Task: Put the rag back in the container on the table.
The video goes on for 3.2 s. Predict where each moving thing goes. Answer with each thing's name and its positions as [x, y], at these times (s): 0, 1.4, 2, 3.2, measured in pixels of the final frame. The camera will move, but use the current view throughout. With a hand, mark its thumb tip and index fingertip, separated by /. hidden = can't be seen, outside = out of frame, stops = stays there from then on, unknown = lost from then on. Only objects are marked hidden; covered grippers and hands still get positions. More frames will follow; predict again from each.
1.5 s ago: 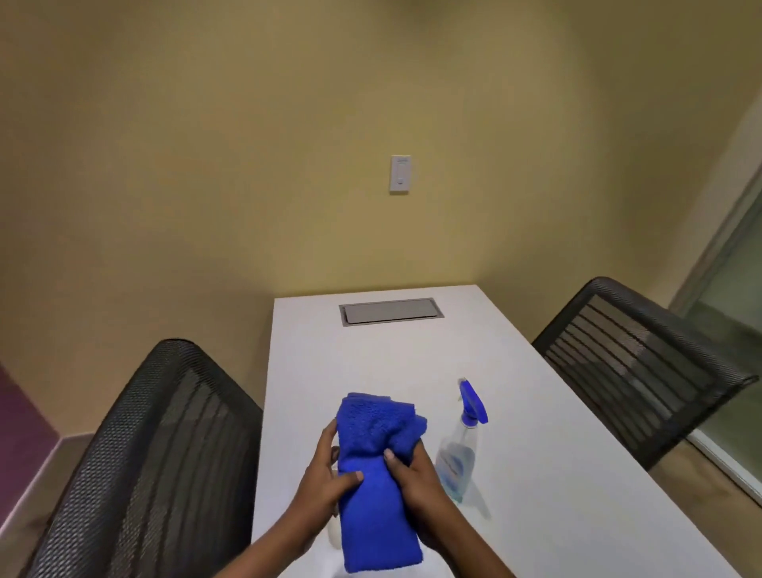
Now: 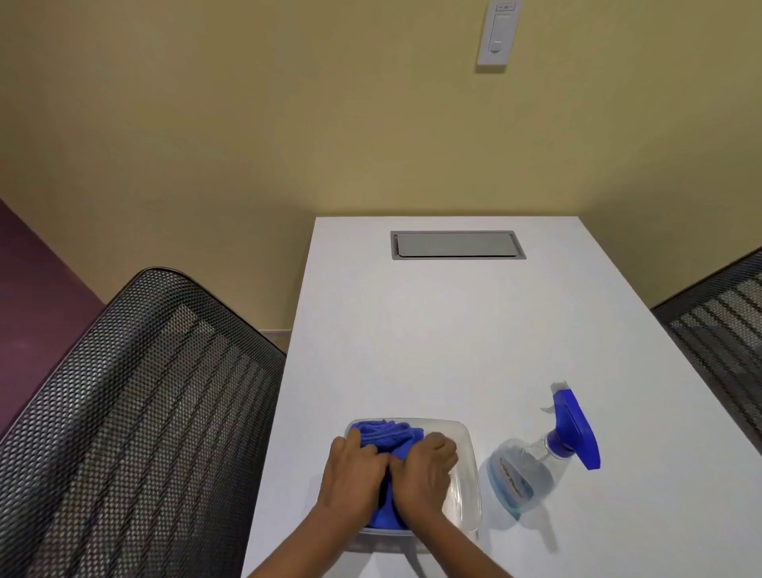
clear spray bottle with blue trigger: [542, 459] [542, 459] [538, 451] [464, 437]
left hand: [375, 464]/[380, 466] [387, 476]/[360, 422] [386, 477]/[356, 425] [393, 478]/[360, 424]
right hand: [394, 457]/[419, 447] [452, 482]/[501, 465] [515, 461]/[555, 452] [446, 446]/[477, 434]

